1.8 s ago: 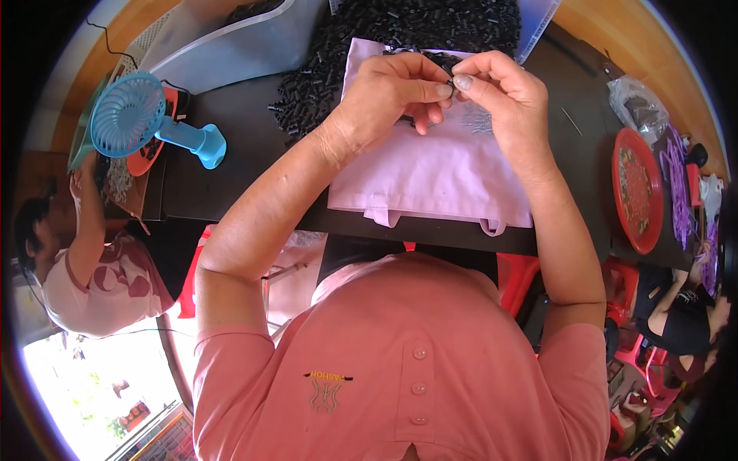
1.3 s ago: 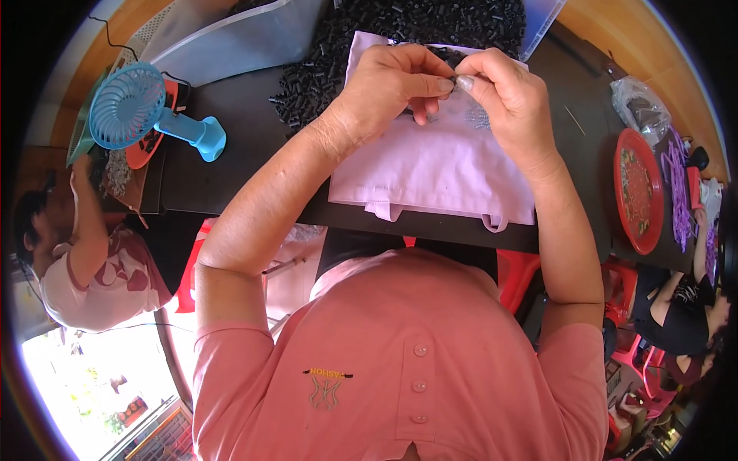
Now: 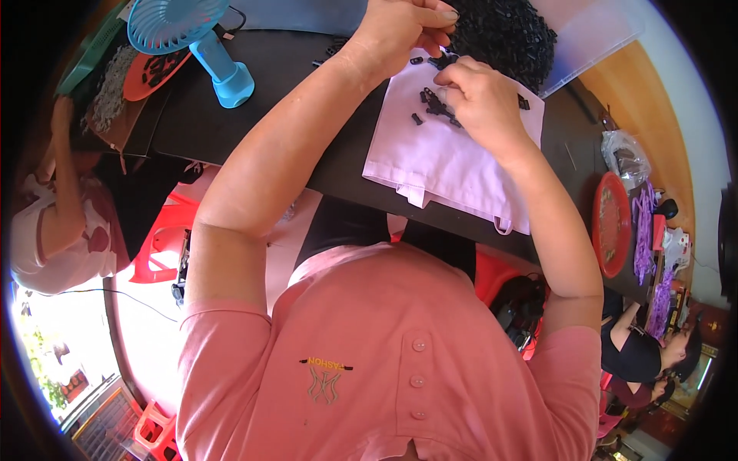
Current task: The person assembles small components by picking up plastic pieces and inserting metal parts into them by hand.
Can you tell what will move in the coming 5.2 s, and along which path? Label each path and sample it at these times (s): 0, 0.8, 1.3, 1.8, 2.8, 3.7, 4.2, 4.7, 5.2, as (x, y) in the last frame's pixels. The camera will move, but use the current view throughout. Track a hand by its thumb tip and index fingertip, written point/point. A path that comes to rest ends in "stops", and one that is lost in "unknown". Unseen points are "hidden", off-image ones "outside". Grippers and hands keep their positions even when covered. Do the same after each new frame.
small black plastic housing: (454, 16) (468, 56) (484, 80) (485, 87) (484, 87) (487, 84) (502, 92) (495, 84) hidden
small black plastic insert: hidden (480, 65) (489, 80) (489, 85) (487, 86) hidden hidden hidden hidden
left hand: (449, 12)/(446, 16) (464, 48)/(463, 52) (480, 83)/(481, 82) (481, 91)/(480, 89) (481, 92)/(479, 88) (480, 85)/(479, 87) (484, 75)/(486, 90) (493, 72)/(488, 78) outside
right hand: (447, 91)/(445, 85) (489, 75)/(486, 72) (497, 81)/(491, 73) (497, 88)/(497, 74) (490, 88)/(491, 85) (474, 100)/(490, 80) (483, 98)/(507, 86) (476, 89)/(500, 67) (535, 79)/(542, 80)

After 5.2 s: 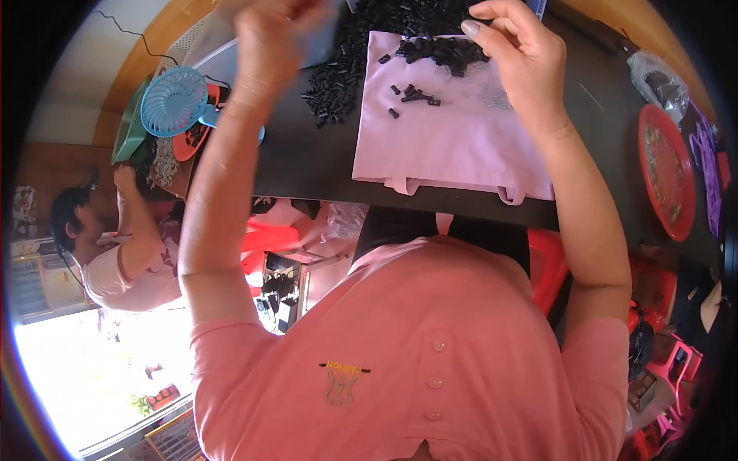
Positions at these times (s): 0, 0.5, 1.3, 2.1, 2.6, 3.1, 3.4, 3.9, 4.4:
small black plastic housing: hidden (405, 88) (450, 32) (469, 27) (480, 25) (457, 41) (458, 41) (447, 44) (453, 55)
small black plastic insert: hidden hidden hidden (457, 71) (463, 62) (455, 53) (457, 51) (443, 45) hidden
left hand: (331, 7)/(325, 2) (397, 81)/(402, 76) (434, 32)/(446, 42) (449, 76)/(452, 67) (456, 57)/(457, 57) (457, 59)/(454, 52) (453, 59)/(454, 48) (441, 47)/(444, 33) (451, 65)/(454, 25)
right hand: (472, 24)/(480, 21) (458, 43)/(465, 38) (454, 35)/(452, 31) (481, 23)/(480, 22) (483, 26)/(477, 20) (464, 44)/(463, 38) (466, 39)/(462, 35) (456, 49)/(453, 48) (461, 52)/(456, 47)

